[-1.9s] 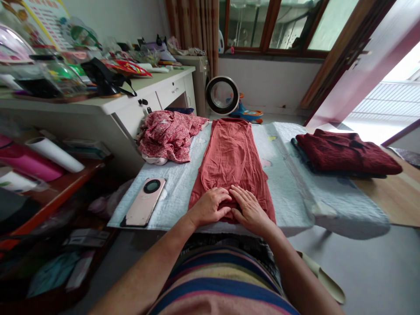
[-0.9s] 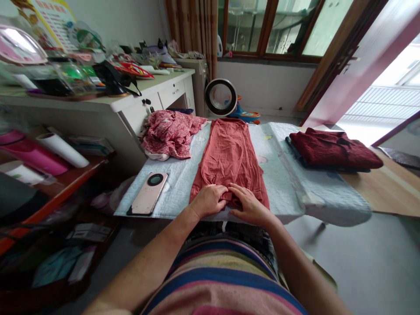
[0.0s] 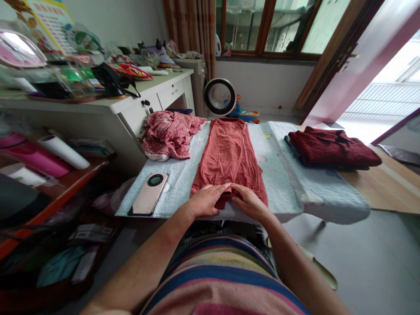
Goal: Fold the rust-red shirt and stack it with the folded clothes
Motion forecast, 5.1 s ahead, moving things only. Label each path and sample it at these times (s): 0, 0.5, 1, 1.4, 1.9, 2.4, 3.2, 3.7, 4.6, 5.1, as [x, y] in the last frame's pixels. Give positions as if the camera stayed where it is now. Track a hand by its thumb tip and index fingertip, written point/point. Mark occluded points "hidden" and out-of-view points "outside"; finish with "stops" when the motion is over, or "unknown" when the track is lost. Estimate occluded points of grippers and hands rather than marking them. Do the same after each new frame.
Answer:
rust-red shirt: [229, 163] [228, 163] [229, 161] [229, 158] [228, 160] [228, 161] [229, 158] [225, 160] [226, 152] [234, 141]
left hand: [219, 210]/[232, 185] [218, 204]/[226, 201] [221, 190]/[224, 189] [224, 185]/[224, 188] [225, 191]/[224, 192] [227, 204]/[225, 201] [227, 190]/[226, 190] [238, 168]/[244, 165] [241, 168]/[249, 168] unknown
right hand: [233, 197]/[225, 186] [235, 204]/[226, 187] [233, 192]/[226, 187] [235, 203]/[233, 197] [231, 200]/[229, 202] [228, 203]/[224, 203] [232, 195]/[228, 194] [242, 181]/[236, 182] [241, 166]/[237, 166] [238, 128]/[236, 129]

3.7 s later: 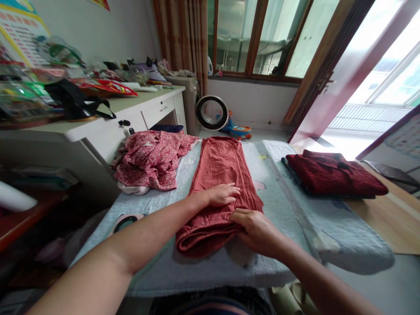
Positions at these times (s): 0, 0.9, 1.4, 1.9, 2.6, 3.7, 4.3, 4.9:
rust-red shirt: [220, 194] [220, 185] [228, 168] [227, 166] stops
left hand: [235, 203]/[241, 197] [239, 205]/[248, 203] unknown
right hand: [242, 229]/[234, 232] [241, 209]/[235, 211] [234, 157]/[231, 158] unknown

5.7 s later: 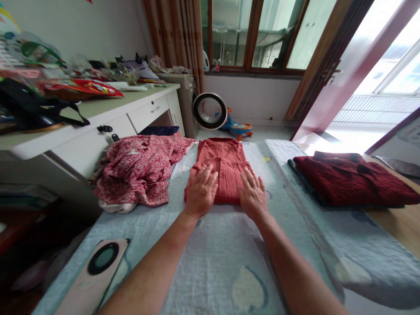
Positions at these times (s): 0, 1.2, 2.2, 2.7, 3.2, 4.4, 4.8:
left hand: [215, 186]/[218, 173] [225, 197]/[222, 180] [224, 163]/[226, 162] [216, 164]/[220, 159] [219, 158]/[224, 158] [224, 162]/[227, 161] [228, 173]/[227, 165]
right hand: [241, 187]/[240, 174] [226, 176]/[225, 168] [227, 175]/[228, 166] [227, 175]/[227, 167] [226, 175]/[224, 166] [227, 175]/[226, 166] [230, 176]/[226, 167]

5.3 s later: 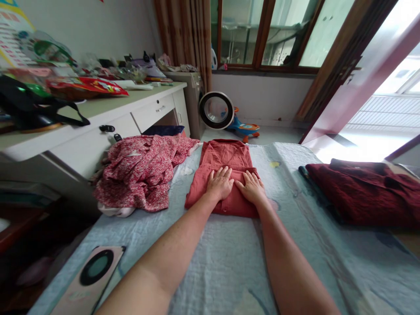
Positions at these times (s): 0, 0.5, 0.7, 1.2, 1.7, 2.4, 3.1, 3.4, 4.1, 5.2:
left hand: [233, 180]/[231, 169] [232, 180]/[231, 169] [232, 180]/[232, 169] [232, 180]/[231, 169] [232, 180]/[231, 169] [232, 179]/[231, 168] [231, 175]/[226, 168] [227, 177]/[226, 170] [218, 177]/[216, 169] [196, 187]/[193, 182]
right hand: [236, 181]/[243, 173] [239, 180]/[239, 169] [237, 182]/[234, 174] [236, 181]/[244, 173] [244, 178]/[251, 171] [237, 180]/[235, 174] [232, 180]/[234, 172] unknown

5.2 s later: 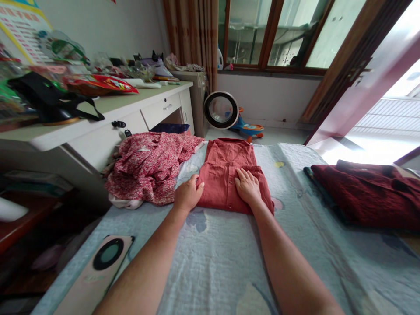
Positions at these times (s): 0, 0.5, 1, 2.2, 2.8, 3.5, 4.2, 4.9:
left hand: [202, 183]/[198, 178] [200, 183]/[198, 177] [198, 182]/[198, 177] [213, 187]/[212, 178] [215, 177]/[211, 174] [222, 177]/[217, 168] stops

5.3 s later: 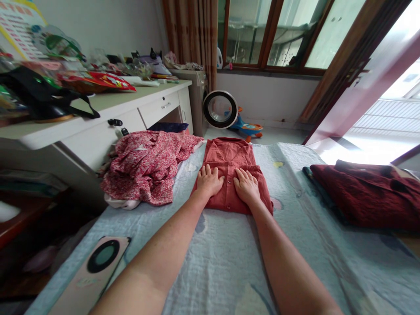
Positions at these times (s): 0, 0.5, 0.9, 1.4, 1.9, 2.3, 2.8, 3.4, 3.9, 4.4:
left hand: [222, 177]/[215, 168] [222, 177]/[221, 170] [224, 178]/[224, 169] [221, 178]/[223, 169] [224, 176]/[224, 169] [222, 177]/[228, 168] [223, 177]/[230, 170] [223, 177]/[230, 170] [234, 184]/[237, 174] [234, 183]/[238, 174]

